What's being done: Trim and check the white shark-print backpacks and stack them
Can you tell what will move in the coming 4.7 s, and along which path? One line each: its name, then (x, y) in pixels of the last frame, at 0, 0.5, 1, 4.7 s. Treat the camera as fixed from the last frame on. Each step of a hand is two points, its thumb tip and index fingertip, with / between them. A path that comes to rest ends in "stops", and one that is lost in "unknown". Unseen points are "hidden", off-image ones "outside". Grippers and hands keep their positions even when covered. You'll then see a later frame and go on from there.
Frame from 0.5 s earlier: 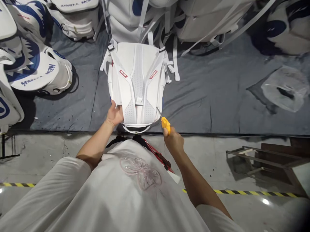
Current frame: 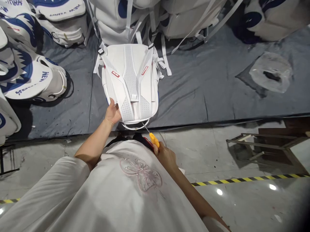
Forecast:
orange thread-trimming tool: (154, 139) (149, 137) (154, 131) (155, 113)
white shark-print backpack: (130, 84) (129, 87) (130, 83) (146, 93)
left hand: (112, 95)/(127, 97) (137, 123)/(142, 113) (136, 110)/(139, 94) (157, 81)/(153, 87)
right hand: (155, 147)/(158, 148) (151, 143)/(151, 143) (156, 137)/(156, 138) (153, 117)/(154, 116)

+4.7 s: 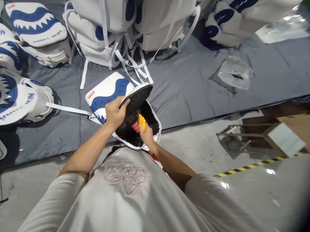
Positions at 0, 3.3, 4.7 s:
orange thread-trimming tool: (141, 121) (146, 108) (142, 118)
white shark-print backpack: (124, 110) (125, 103) (124, 102)
left hand: (129, 100)/(129, 103) (149, 130)/(149, 133) (119, 109)/(121, 96)
right hand: (139, 125)/(141, 124) (136, 99)/(144, 101) (139, 121)/(140, 122)

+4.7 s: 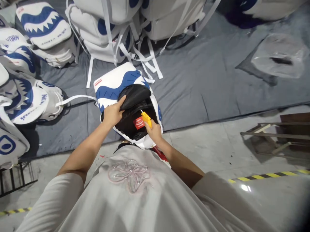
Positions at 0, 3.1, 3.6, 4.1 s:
orange thread-trimming tool: (147, 119) (128, 106) (75, 125) (109, 133)
white shark-print backpack: (127, 103) (191, 72) stops
right hand: (143, 123)/(146, 123) (125, 110)/(128, 110) (72, 128)/(81, 127) (108, 137)/(112, 139)

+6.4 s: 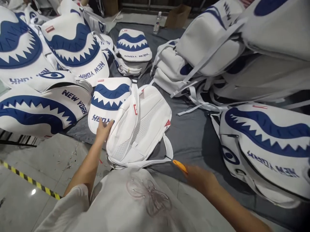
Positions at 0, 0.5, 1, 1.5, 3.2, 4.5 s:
orange thread-trimming tool: (180, 166) (252, 192) (217, 138) (194, 140) (198, 211) (188, 187)
white shark-print backpack: (139, 126) (173, 141) (176, 142) (175, 140) hidden (188, 140)
white shark-print backpack: (109, 103) (121, 110) stops
left hand: (116, 123)/(105, 116) (149, 128)/(144, 121) (157, 142)/(153, 133) (146, 132)/(152, 140) unknown
right hand: (185, 169)/(185, 172) (251, 192)/(249, 201) (210, 142)/(212, 142) (192, 144)/(193, 147) (198, 218)/(199, 219) (185, 193)/(186, 194)

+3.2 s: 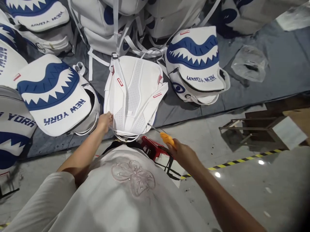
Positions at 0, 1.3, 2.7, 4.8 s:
orange thread-trimming tool: (168, 139) (158, 129) (167, 160) (168, 108)
white shark-print backpack: hidden (139, 92) (158, 76) (147, 102)
right hand: (168, 144)/(170, 144) (157, 134)/(159, 134) (164, 163)/(158, 154) (168, 108)/(170, 107)

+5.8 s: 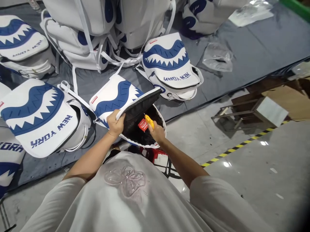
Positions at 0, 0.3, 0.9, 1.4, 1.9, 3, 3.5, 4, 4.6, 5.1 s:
orange thread-trimming tool: (150, 122) (160, 123) (145, 121) (141, 118) (142, 115) (140, 112) (146, 101) (140, 113) (139, 120) (146, 111)
white shark-print backpack: (127, 111) (124, 112) (124, 109) (130, 105) (129, 101) (129, 93) (126, 98) (130, 98) (129, 102) (126, 100)
left hand: (124, 112)/(123, 116) (123, 114)/(123, 117) (121, 113)/(120, 116) (114, 96)/(112, 97) (115, 102)/(113, 111) (130, 119)/(128, 115) (141, 132)/(140, 130) (128, 116)/(126, 101) (119, 104)/(115, 94) (126, 104)/(120, 97)
right hand: (149, 124)/(151, 124) (160, 128)/(163, 128) (144, 125)/(147, 123) (141, 120)/(143, 120) (140, 116)/(138, 113) (133, 111)/(137, 113) (138, 88)/(146, 95) (139, 117)/(142, 116) (142, 123)/(144, 120) (141, 113)/(142, 114)

